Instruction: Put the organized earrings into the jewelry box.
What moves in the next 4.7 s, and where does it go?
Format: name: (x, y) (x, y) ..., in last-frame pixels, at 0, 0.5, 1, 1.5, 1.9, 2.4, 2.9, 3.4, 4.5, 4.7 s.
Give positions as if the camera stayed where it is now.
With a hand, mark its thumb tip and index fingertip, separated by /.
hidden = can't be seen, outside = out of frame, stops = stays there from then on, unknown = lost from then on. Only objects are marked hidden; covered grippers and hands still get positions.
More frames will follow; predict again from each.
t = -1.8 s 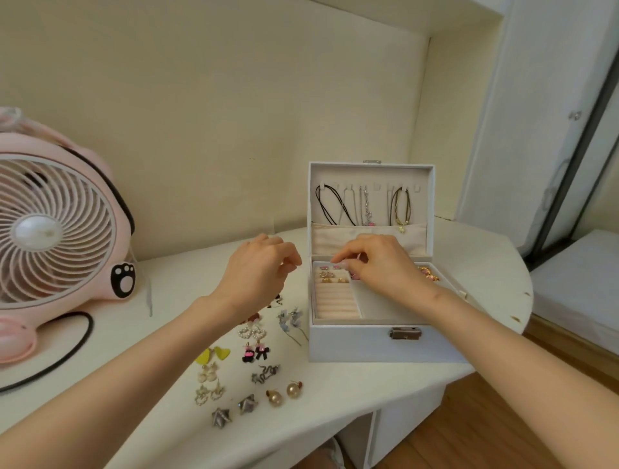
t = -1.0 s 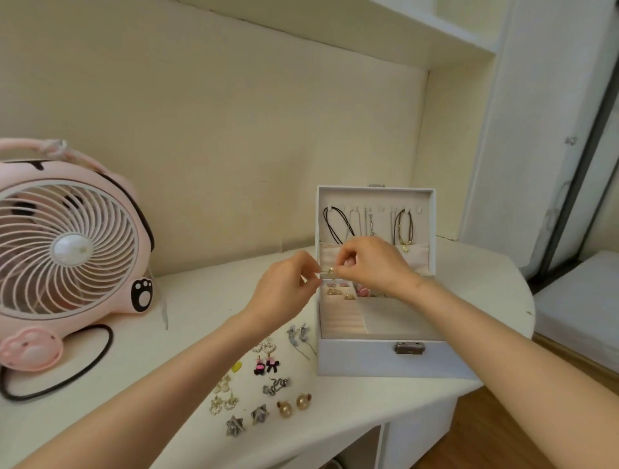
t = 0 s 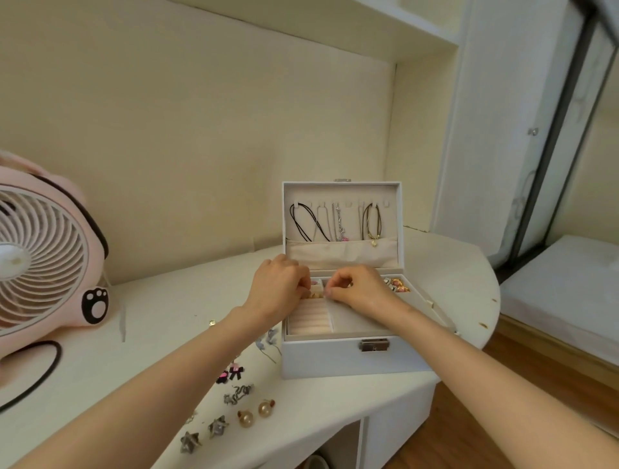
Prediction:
yellow earring: (176, 380) (176, 380) (176, 380) (177, 370) (253, 308) (298, 302) (299, 302) (300, 302) hidden hidden
yellow earring: (196, 376) (196, 376) (196, 376) (190, 368) (278, 301) (315, 300) (315, 302) (313, 301) hidden hidden
left hand: (306, 282)/(308, 280) (299, 275)/(299, 266) (197, 362)/(190, 351) (190, 368)/(177, 363) (257, 304)/(255, 306) (301, 291)/(301, 288) (300, 285)/(303, 283) (299, 294)/(302, 293) (298, 292)/(308, 290) (300, 293)/(311, 291)
right hand: (326, 292)/(324, 294) (322, 288)/(319, 291) (210, 343)/(204, 344) (197, 362)/(195, 360) (280, 302)/(278, 296) (317, 298)/(315, 295) (315, 298)/(311, 297) (316, 299)/(311, 304) (312, 300)/(306, 301) (316, 300)/(306, 301)

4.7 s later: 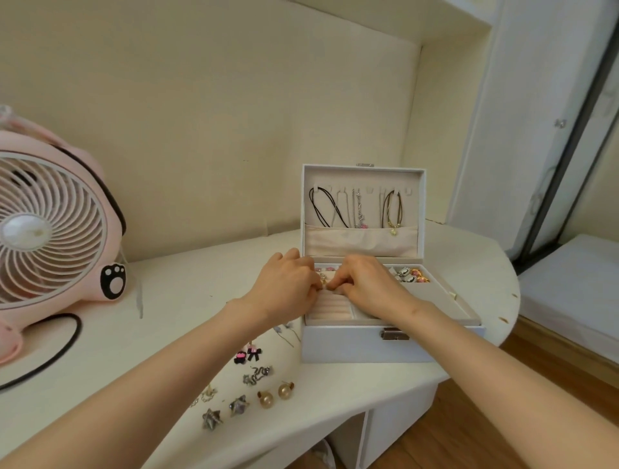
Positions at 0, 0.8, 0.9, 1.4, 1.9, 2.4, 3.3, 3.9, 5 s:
cream drop earring: (193, 376) (193, 376) (193, 376) (194, 374) (195, 372) (200, 347) (318, 301) stops
cream drop earring: (204, 373) (204, 373) (204, 373) (205, 370) (207, 367) (218, 343) (340, 303) (333, 300) (331, 296)
left hand: (320, 278)/(330, 277) (279, 271)/(284, 265) (260, 283)/(260, 282) (204, 366)/(196, 358) (205, 361)/(191, 357) (210, 341)/(199, 344) (323, 295)/(318, 296) (316, 286)/(320, 291) (320, 281)/(327, 282)
right hand: (335, 286)/(324, 287) (308, 277)/(295, 274) (280, 289)/(269, 285) (205, 364)/(195, 358) (207, 362)/(202, 361) (222, 337)/(215, 338) (337, 304)/(335, 302) (332, 299)/(327, 295) (337, 290)/(328, 290)

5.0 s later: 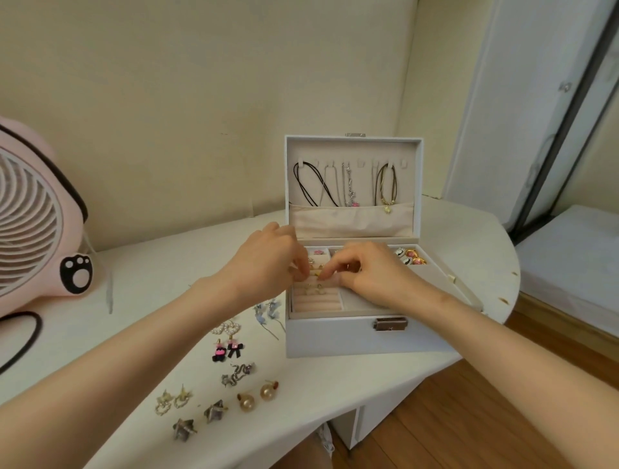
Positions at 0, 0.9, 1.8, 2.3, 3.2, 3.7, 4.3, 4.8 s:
small beaded hoop earring: (163, 403) (163, 403) (163, 403) (165, 403) (162, 395) (161, 389) (194, 351) (290, 294)
small beaded hoop earring: (182, 398) (182, 398) (182, 398) (182, 398) (185, 386) (188, 384) (222, 345) (315, 289)
left hand: (306, 267)/(314, 267) (305, 278)/(319, 281) (209, 344)/(194, 341) (173, 392)/(159, 392) (173, 380)/(164, 385) (170, 382)/(165, 387) (203, 343)/(205, 346) (290, 287)/(295, 288)
right hand: (326, 277)/(315, 277) (333, 285)/(317, 285) (209, 345)/(195, 347) (170, 385)/(167, 380) (183, 367)/(176, 372) (183, 366)/(177, 371) (216, 329)/(216, 334) (309, 281)/(310, 282)

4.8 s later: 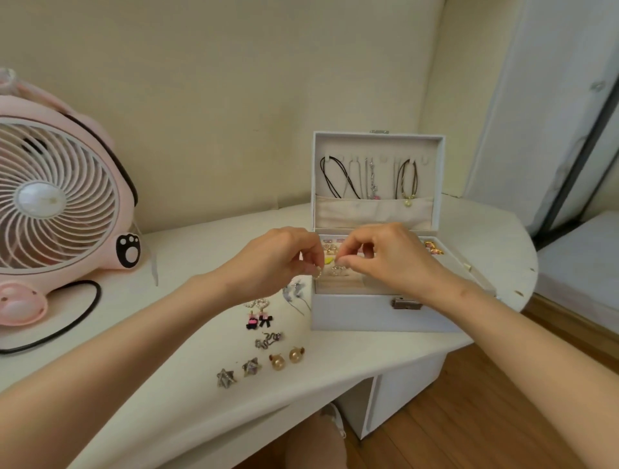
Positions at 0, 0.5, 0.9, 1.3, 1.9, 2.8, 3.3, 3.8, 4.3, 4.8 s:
small beaded hoop earring: (317, 272) (334, 282) (333, 282) (333, 283) (334, 282) (330, 282) stops
small beaded hoop earring: (339, 269) (354, 283) stops
left hand: (317, 266)/(322, 266) (330, 275)/(341, 276) (330, 276)/(337, 277) (330, 277)/(337, 277) (334, 272)/(336, 270) (333, 276)/(330, 280) (331, 269)/(334, 277) (310, 268)/(328, 282) (308, 261)/(330, 275) (304, 270)/(332, 283)
right hand: (334, 261)/(335, 262) (348, 277)/(349, 276) (341, 277)/(340, 278) (342, 278)/(340, 276) (345, 281)/(342, 277) (353, 277)/(339, 276) (355, 272)/(331, 277) (352, 273)/(329, 276) (355, 274)/(331, 278) (358, 272)/(330, 276)

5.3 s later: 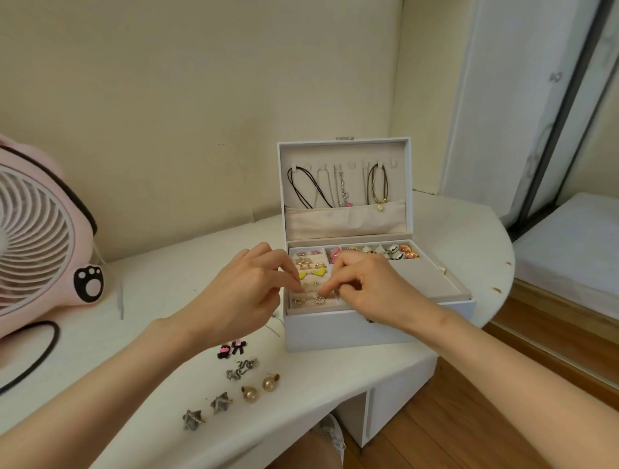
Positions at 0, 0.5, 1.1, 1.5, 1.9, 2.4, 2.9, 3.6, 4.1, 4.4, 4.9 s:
white jewelry box: (355, 250) (355, 250) (355, 250) (355, 250) (358, 251) (356, 228) stops
gray tray cover panel: (421, 277) (395, 280) (386, 247) (277, 279) (276, 278) (285, 249) stops
gold pearl earring: (251, 394) (251, 394) (251, 394) (251, 394) (251, 394) (251, 394) (251, 394) (249, 389) (289, 307) (332, 248) (346, 244)
gold pearl earring: (271, 383) (271, 383) (271, 383) (271, 383) (271, 383) (271, 383) (271, 383) (271, 380) (311, 305) (352, 243) (355, 241)
left hand: (271, 284)/(305, 289) (356, 324)/(380, 292) (330, 328)/(365, 286) (326, 341)/(361, 291) (328, 330)/(364, 293) (329, 310)/(352, 272) (302, 336)/(300, 326) (261, 405)/(246, 383) (298, 311)/(289, 303) (337, 249)/(332, 243) (343, 242)/(345, 241)
right hand: (340, 284)/(315, 292) (427, 267)/(425, 257) (440, 213)/(433, 205) (433, 268)/(434, 252) (441, 262)/(436, 257) (426, 242)/(426, 240) (335, 303)/(324, 299) (260, 393)/(260, 380) (307, 309)/(306, 302) (351, 248)/(349, 240) (351, 248)/(349, 241)

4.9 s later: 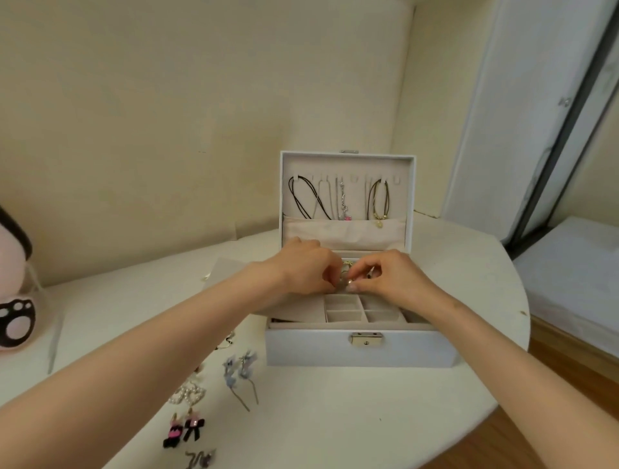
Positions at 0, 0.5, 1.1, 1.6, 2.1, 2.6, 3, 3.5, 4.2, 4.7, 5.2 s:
gold pearl earring: (350, 281) (344, 288) (340, 297) (336, 307) (336, 307) hidden hidden hidden hidden hidden hidden
silver star earring: outside outside outside outside (231, 428) hidden hidden hidden (360, 288) stops
silver star earring: outside outside outside outside (256, 410) (383, 281) (376, 284) (375, 286) (372, 288) (373, 289) (379, 289)
left hand: (337, 281)/(339, 279) (330, 261)/(325, 261) (272, 333)/(260, 335) outside (245, 431)/(232, 420) (361, 283)/(356, 279) (369, 282)/(364, 280) (368, 278)/(361, 276) (366, 279)/(362, 276) (364, 280)/(358, 278) (364, 274)/(364, 274)
right hand: (345, 290)/(344, 281) (342, 293)/(343, 290) (300, 317)/(293, 320) outside (253, 417)/(249, 412) (378, 285)/(379, 280) (374, 290)/(373, 283) (376, 286)/(375, 285) (374, 284)/(375, 283) (376, 282)/(374, 283) (386, 280)/(375, 281)

